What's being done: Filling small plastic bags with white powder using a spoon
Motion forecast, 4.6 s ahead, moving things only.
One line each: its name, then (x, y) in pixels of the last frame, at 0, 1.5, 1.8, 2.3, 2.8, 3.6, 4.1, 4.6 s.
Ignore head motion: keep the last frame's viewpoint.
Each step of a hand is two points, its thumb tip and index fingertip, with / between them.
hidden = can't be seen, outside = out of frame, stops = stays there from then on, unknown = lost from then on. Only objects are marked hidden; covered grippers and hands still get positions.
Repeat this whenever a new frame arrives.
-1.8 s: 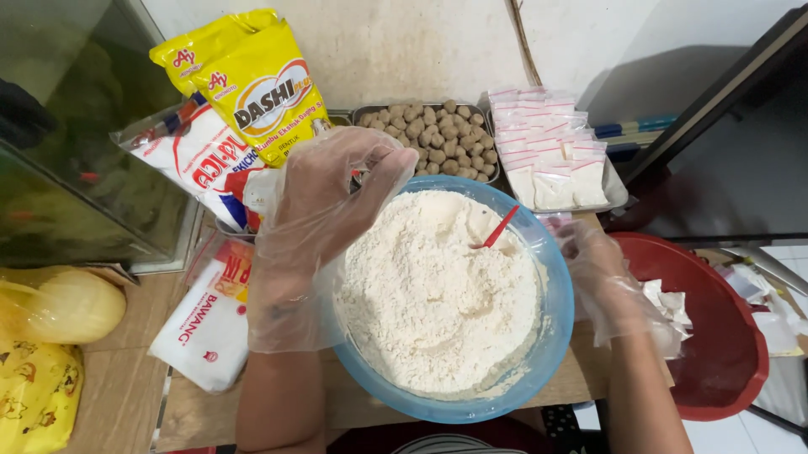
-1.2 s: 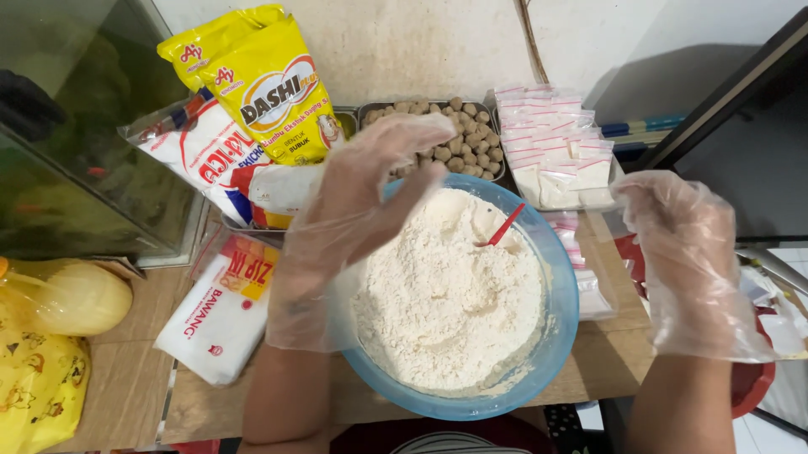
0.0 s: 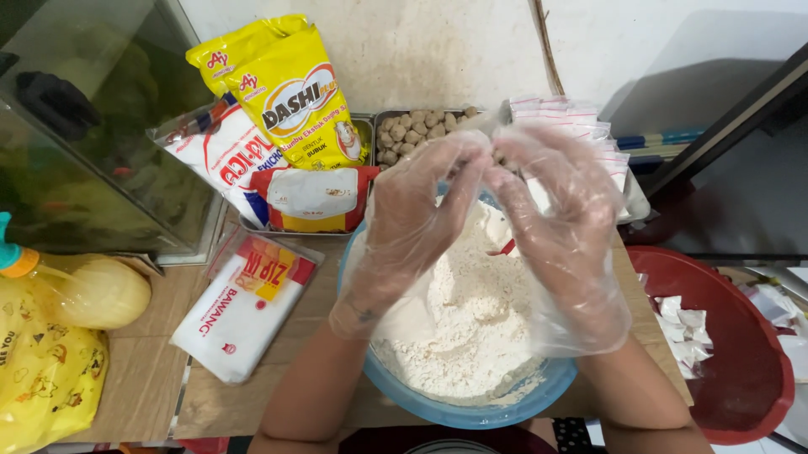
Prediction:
small clear zip bag: (480, 136) (473, 139) (481, 156) (473, 138) (456, 127) (475, 141) (483, 260) (473, 236)
left hand: (483, 157)/(485, 150) (490, 160)/(493, 162) (477, 180)/(477, 185) (459, 177)/(455, 195) (467, 169)/(460, 175) (481, 203)/(477, 212) (469, 157)/(489, 165) (470, 193)/(474, 215)
right hand: (488, 173)/(495, 144) (475, 175)/(483, 174) (477, 178)/(484, 181) (503, 175)/(507, 188) (479, 201)/(459, 149) (483, 236)/(474, 125) (473, 262)/(440, 202) (498, 234)/(476, 218)

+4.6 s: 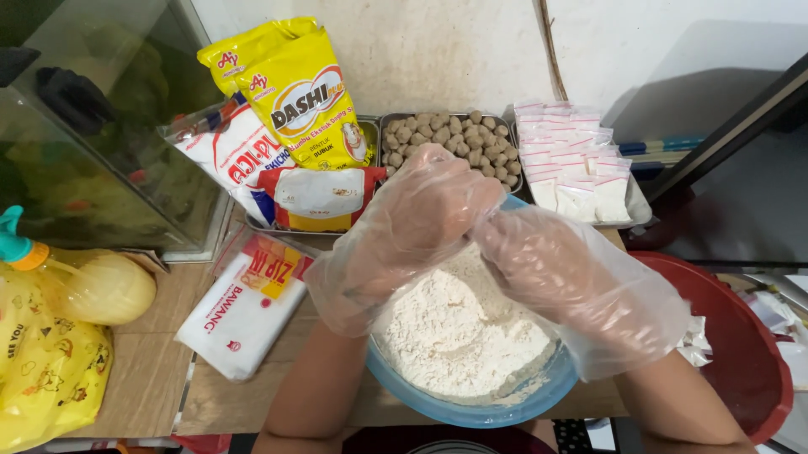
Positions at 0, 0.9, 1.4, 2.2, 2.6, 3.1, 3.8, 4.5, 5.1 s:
small clear zip bag: (477, 240) (511, 310) (514, 319) (471, 238) (467, 227) (469, 216) (433, 164) (434, 172) (440, 181)
red plastic spoon: (513, 252) (513, 252) (513, 252) (513, 252) (513, 252) (513, 252) (522, 241) (516, 226) (534, 221)
left hand: (476, 197)/(480, 218) (519, 270)/(516, 259) (518, 264)/(525, 276) (515, 236)/(492, 228) (476, 204)/(479, 210) (503, 207)/(475, 209) (488, 156)/(456, 161) (457, 169)/(435, 178) (450, 181)/(438, 192)
right hand: (501, 238)/(480, 222) (508, 301)/(502, 307) (529, 292)/(532, 295) (509, 259)/(485, 243) (501, 259)/(466, 224) (505, 217)/(497, 211) (541, 229)/(539, 251) (533, 203)/(524, 220) (563, 190)/(558, 212)

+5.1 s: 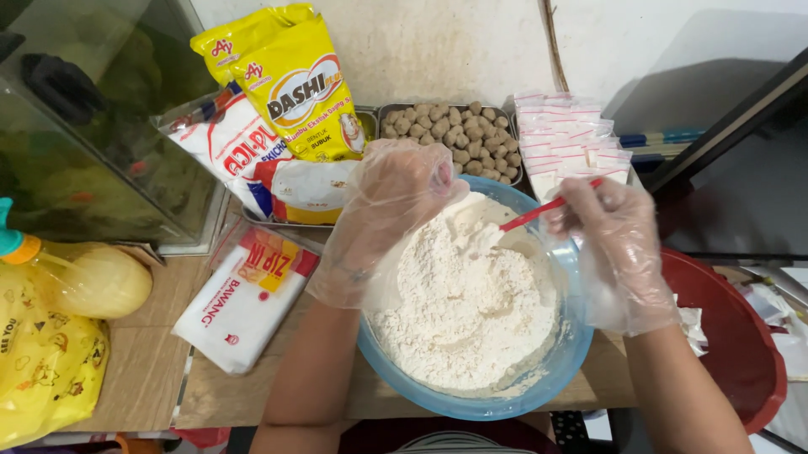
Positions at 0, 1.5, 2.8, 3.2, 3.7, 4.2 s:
small clear zip bag: (438, 173) (447, 175) (437, 167) (448, 180) (452, 185) (445, 177)
red plastic spoon: (534, 213) (502, 192) (541, 198) (551, 156) (522, 162) (478, 191)
left hand: (449, 172)/(436, 183) (488, 187)/(461, 183) (466, 179)/(447, 184) (476, 200)/(454, 203) (478, 198)/(459, 199) (484, 194)/(462, 185)
right hand: (563, 181)/(558, 204) (557, 206)/(544, 191) (576, 160)/(579, 188) (596, 115)/(586, 157) (549, 133)/(547, 157) (521, 169)/(511, 178)

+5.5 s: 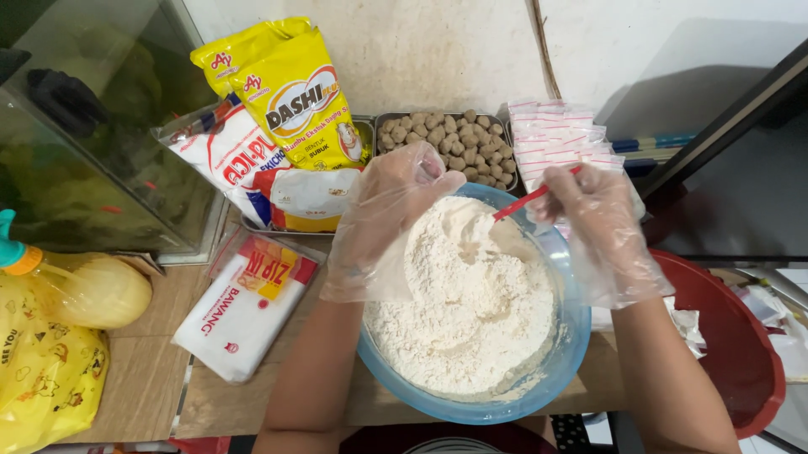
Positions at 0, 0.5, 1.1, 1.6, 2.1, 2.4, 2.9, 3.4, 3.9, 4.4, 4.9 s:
small clear zip bag: (429, 166) (446, 183) (446, 188) (440, 172) (433, 163) (432, 164) (431, 170) (444, 182) (444, 187) (440, 180) (434, 170)
red plastic spoon: (525, 201) (539, 150) (500, 162) (564, 170) (534, 188) (489, 221) (527, 205) (532, 147) (498, 157) (571, 168) (516, 194)
left hand: (463, 178)/(440, 179) (471, 198)/(450, 203) (484, 202)/(460, 196) (482, 188)/(455, 176) (476, 178)/(449, 175) (478, 179)/(449, 176) (469, 183)/(442, 184) (476, 198)/(447, 200) (478, 206)/(455, 196) (480, 193)/(458, 190) (475, 198)/(455, 173)
right hand: (546, 171)/(545, 194) (578, 111)/(570, 142) (514, 135)/(504, 164) (624, 161)/(599, 169) (559, 161)/(548, 181) (505, 196)/(499, 216) (549, 171)/(550, 194) (567, 108)/(570, 137) (521, 129)/(506, 162) (625, 151)/(597, 164) (531, 179)/(526, 185)

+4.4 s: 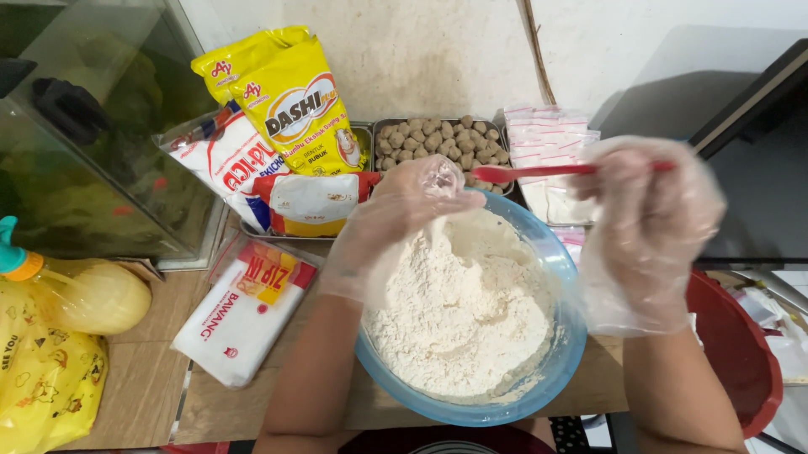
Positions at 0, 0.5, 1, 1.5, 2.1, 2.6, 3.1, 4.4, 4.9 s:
small clear zip bag: (438, 183) (433, 174) (430, 177) (441, 188) (444, 194) (444, 195) (448, 201) (455, 203) (468, 230)
red plastic spoon: (566, 170) (515, 197) (514, 206) (547, 163) (504, 165) (506, 173) (504, 171) (526, 232) (526, 232)
left hand: (478, 195)/(455, 193) (473, 201)/(453, 177) (463, 197)/(445, 188) (471, 206)/(440, 209) (478, 207)/(447, 208) (482, 205)/(457, 203) (482, 213)/(461, 204) (484, 217)/(465, 199) (479, 224)/(466, 196)
right hand: (617, 154)/(590, 167) (527, 182)/(523, 188) (529, 180)/(523, 208) (584, 126)/(574, 158) (509, 135)/(498, 173) (529, 159)/(526, 180) (525, 141)/(516, 174) (475, 206)/(470, 200) (502, 196)/(490, 193)

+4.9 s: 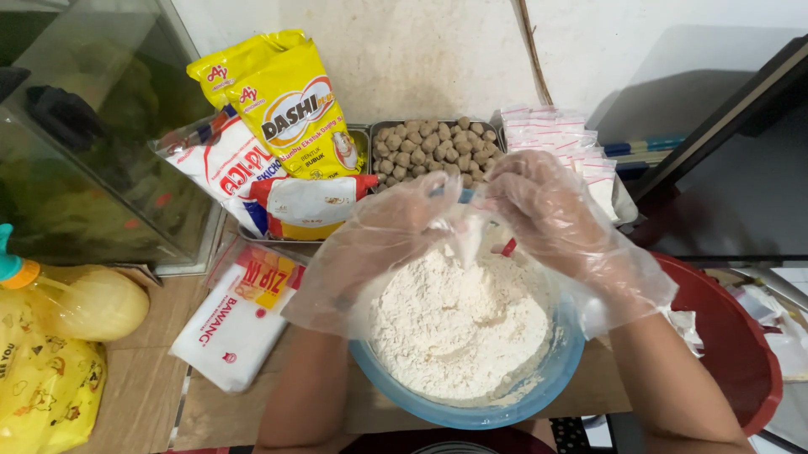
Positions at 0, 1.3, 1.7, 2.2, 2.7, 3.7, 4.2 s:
small clear zip bag: (466, 233) (466, 239) (469, 248) (473, 247) (491, 271) (463, 247) (476, 271)
left hand: (477, 227)/(464, 200) (474, 215)/(475, 206) (477, 216)/(475, 196) (474, 219)/(471, 215) (491, 255)/(487, 243) (462, 231)/(458, 221) (480, 249)/(478, 240)
right hand: (500, 199)/(488, 196) (509, 217)/(500, 214) (492, 228)/(496, 215) (508, 238)/(507, 234) (501, 244)/(503, 236) (511, 224)/(501, 212) (489, 250)/(489, 248)

